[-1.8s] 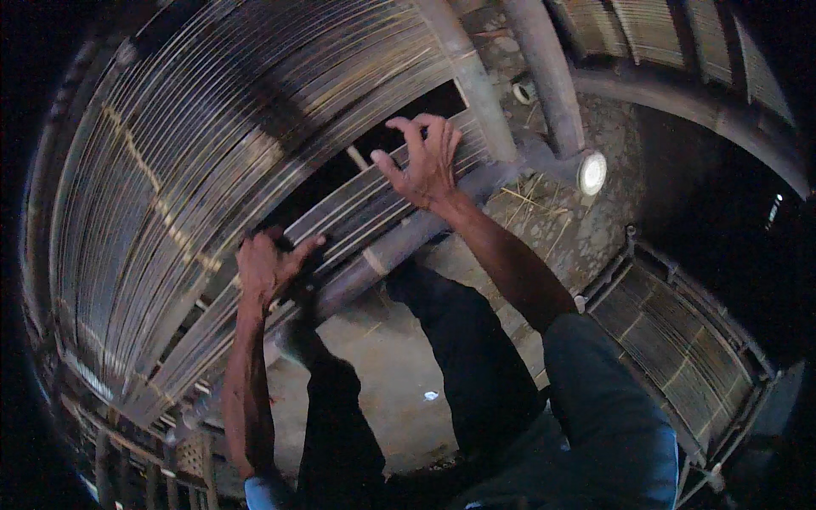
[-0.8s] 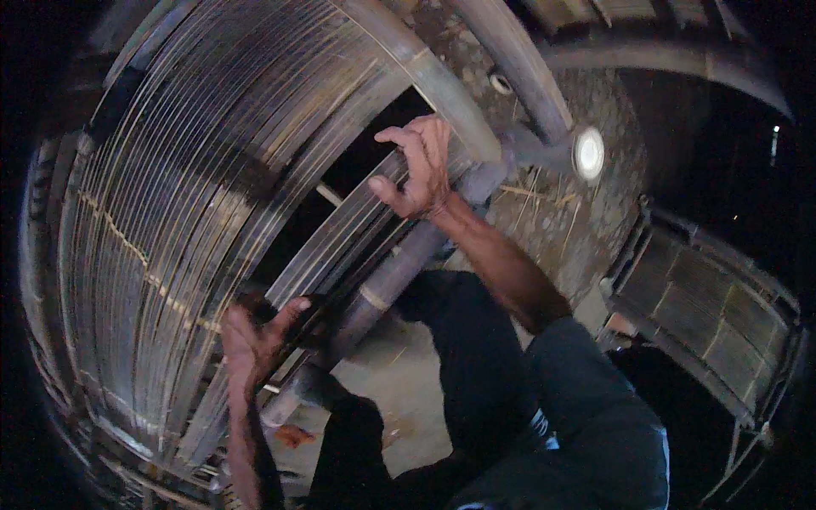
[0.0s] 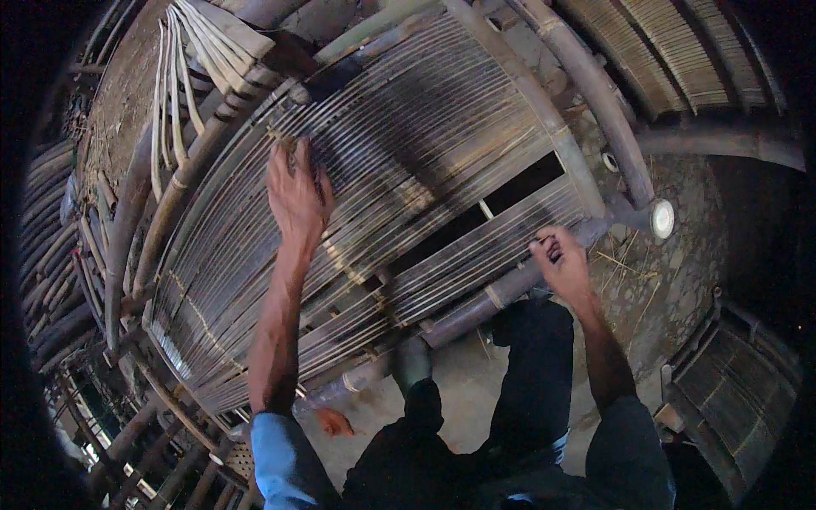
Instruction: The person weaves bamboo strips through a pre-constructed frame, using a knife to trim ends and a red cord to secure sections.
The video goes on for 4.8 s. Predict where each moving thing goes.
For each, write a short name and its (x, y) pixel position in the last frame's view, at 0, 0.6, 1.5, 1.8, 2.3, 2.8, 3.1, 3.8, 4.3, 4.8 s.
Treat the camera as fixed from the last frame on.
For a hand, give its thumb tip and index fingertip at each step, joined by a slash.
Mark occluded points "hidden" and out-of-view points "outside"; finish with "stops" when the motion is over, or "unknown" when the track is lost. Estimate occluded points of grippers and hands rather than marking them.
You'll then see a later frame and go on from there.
knife with dark wrapped handle: (334, 79) (396, 87) (562, 299) (571, 297) (574, 281) (582, 250) (571, 253) (583, 302) (575, 298) (589, 277)
laced section of bamboo slats: (421, 291) (421, 291) (445, 269) (443, 269) (440, 267) (456, 271) (449, 269) (451, 268) stops
left hand: (323, 169)/(306, 136) (363, 140)/(353, 115) (429, 280)/(408, 272) (426, 278)/(404, 271) (428, 278)/(405, 271) (430, 278)/(408, 271) (422, 274)/(408, 264) (458, 296)/(457, 247) (450, 284)/(451, 250) (453, 286)/(455, 251)
right hand: (536, 245)/(544, 233) (462, 263)/(474, 250) (537, 343)/(533, 329) (555, 336)/(541, 315) (552, 320)/(538, 297) (564, 270)/(552, 262) (554, 302)/(563, 293) (569, 338)/(558, 319) (558, 330)/(557, 323) (568, 305)/(569, 308)

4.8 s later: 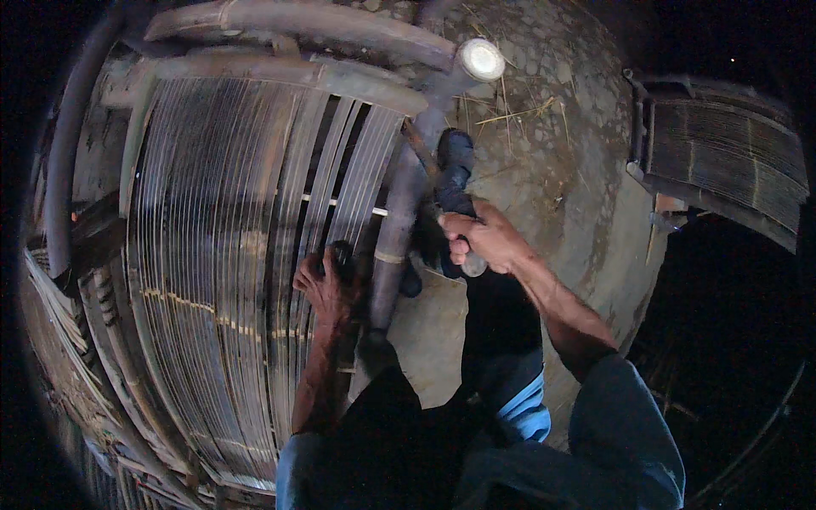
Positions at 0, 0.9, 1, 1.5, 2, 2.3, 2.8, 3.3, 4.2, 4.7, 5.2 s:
knife with dark wrapped handle: (440, 182) (199, 176) (203, 173) (211, 178) stops
laced section of bamboo slats: (331, 261) (331, 273) (331, 273) (331, 273) (331, 273) (331, 273) (323, 278) (319, 282) (320, 296) (314, 303) (301, 293)
left hand: (354, 273)/(327, 249) (375, 273)/(346, 267) (373, 275)/(343, 270) (395, 248)/(370, 243) (413, 207)/(375, 219) (412, 207)/(374, 220) (398, 214)/(374, 236) (394, 214)/(375, 239) (410, 212)/(369, 225) (405, 216)/(377, 226) (395, 222)/(359, 230)
right hand: (440, 223)/(447, 224) (255, 136)/(227, 121) (254, 126)/(235, 103) (301, 150)/(287, 122) (292, 153)/(278, 130) (291, 149)/(275, 124) (336, 179)/(327, 139) (320, 167)/(325, 132) (338, 205)/(316, 170) (343, 201)/(325, 190) (319, 197)/(298, 173)

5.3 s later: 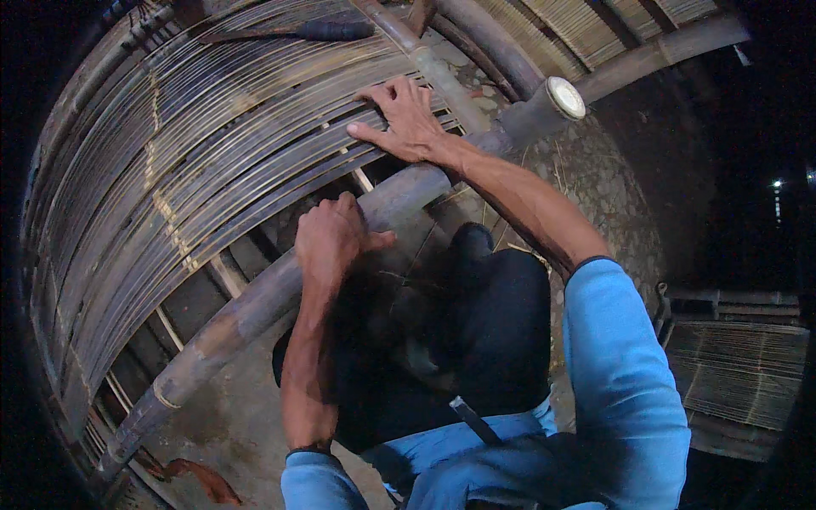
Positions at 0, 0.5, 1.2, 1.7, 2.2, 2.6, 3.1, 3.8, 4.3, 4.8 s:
laced section of bamboo slats: (236, 210) (232, 209) (218, 205) (235, 188) (230, 207) (233, 216) (206, 220) (185, 232) stops
left hand: (389, 242)/(347, 220) (397, 250)/(354, 223) (415, 236)/(377, 212) (422, 228)/(385, 195) (418, 230)/(381, 203) (407, 241)/(374, 200) (178, 316)/(170, 309) (136, 375)/(137, 381) (137, 374)/(140, 377) (130, 371)/(135, 372)
right hand: (355, 135)/(365, 99) (380, 115)/(380, 95) (395, 104)/(392, 81) (395, 95)/(392, 86) (393, 101)/(398, 94) (396, 104)/(403, 95) (278, 217)/(283, 191) (267, 235)/(299, 222) (259, 231)/(292, 216) (262, 222)/(296, 207)

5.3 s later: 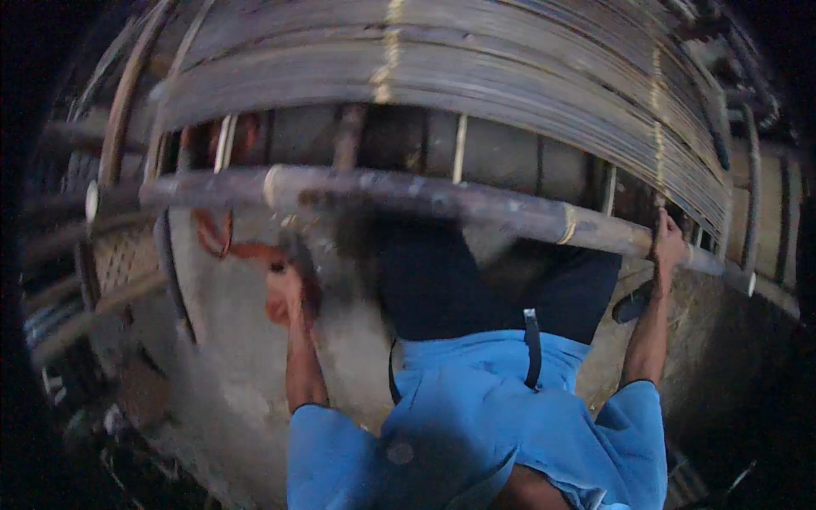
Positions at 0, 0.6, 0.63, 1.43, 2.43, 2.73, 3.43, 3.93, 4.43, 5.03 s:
bundle of red cord: (261, 258) (281, 282) (281, 280) (275, 270) (282, 271) (273, 266) (282, 299) (279, 301) (298, 277) (304, 286)
left hand: (286, 253)/(282, 255) (235, 231)/(212, 228) (237, 230)/(215, 224) (224, 239)/(216, 240) (274, 272)/(247, 278) (305, 250)/(280, 254) (361, 345)/(346, 339) (312, 317)/(288, 333) (366, 379)/(361, 374) (286, 262)/(258, 289)
right hand: (661, 207)/(665, 212) (665, 227)/(667, 211) (664, 228)/(666, 212) (595, 231)/(594, 189) (605, 234)/(605, 194) (597, 226)/(603, 190) (591, 234)/(602, 194) (574, 220)/(575, 178) (579, 227)/(581, 184) (582, 233)/(587, 194)

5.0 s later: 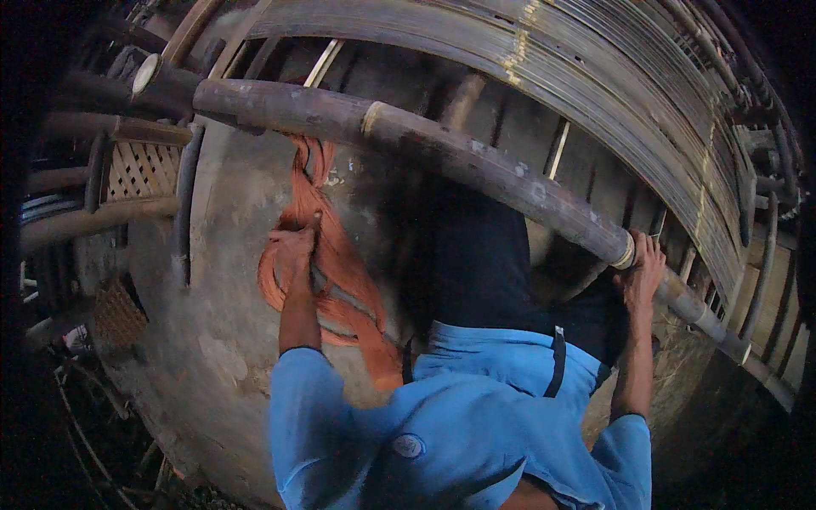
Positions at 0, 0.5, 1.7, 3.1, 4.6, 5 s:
bundle of red cord: (321, 255) (309, 280) (121, 60) (358, 199) (338, 224) (341, 229)
single strand of red cord: hidden hidden hidden hidden (424, 260) (428, 281)
left hand: (311, 225)/(270, 246) (295, 253)/(273, 247) (145, 52)/(145, 41) (446, 251)/(428, 210) (384, 264)/(393, 241) (410, 261)/(402, 237)
right hand: (617, 265)/(630, 229) (621, 263)/(633, 230) (619, 263)/(628, 236) (482, 266)/(471, 261) (436, 290)/(429, 284) (435, 298)/(430, 293)

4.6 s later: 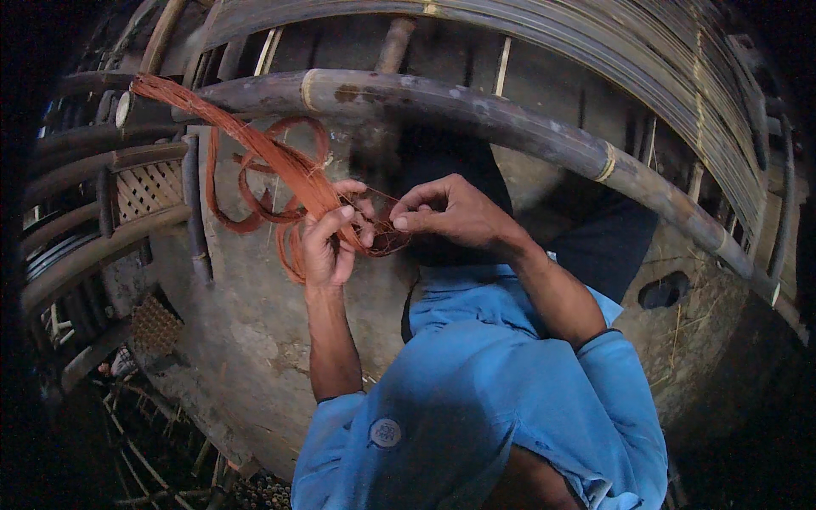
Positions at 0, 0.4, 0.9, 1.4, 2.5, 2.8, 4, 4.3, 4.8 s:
bundle of red cord: (301, 181) (306, 185) (274, 153) (279, 123) (285, 116) (368, 214) stops
single strand of red cord: (385, 199) (389, 217) (449, 207) (502, 150) (296, 114) (342, 76) (751, 251) (663, 290) (570, 255)
left hand: (344, 208)/(353, 186) (370, 201)/(363, 182) (288, 176)/(288, 172) (414, 126)/(383, 97) (268, 109)/(264, 103) (274, 105)/(234, 43) (604, 290)/(634, 230) outside/(386, 15) (523, 59)/(499, 57)
right hand: (398, 226)/(398, 223) (394, 232)/(396, 230) (531, 135)/(504, 148) (545, 193)/(533, 170) (326, 139)/(322, 64) (362, 75)/(371, 79) unknown

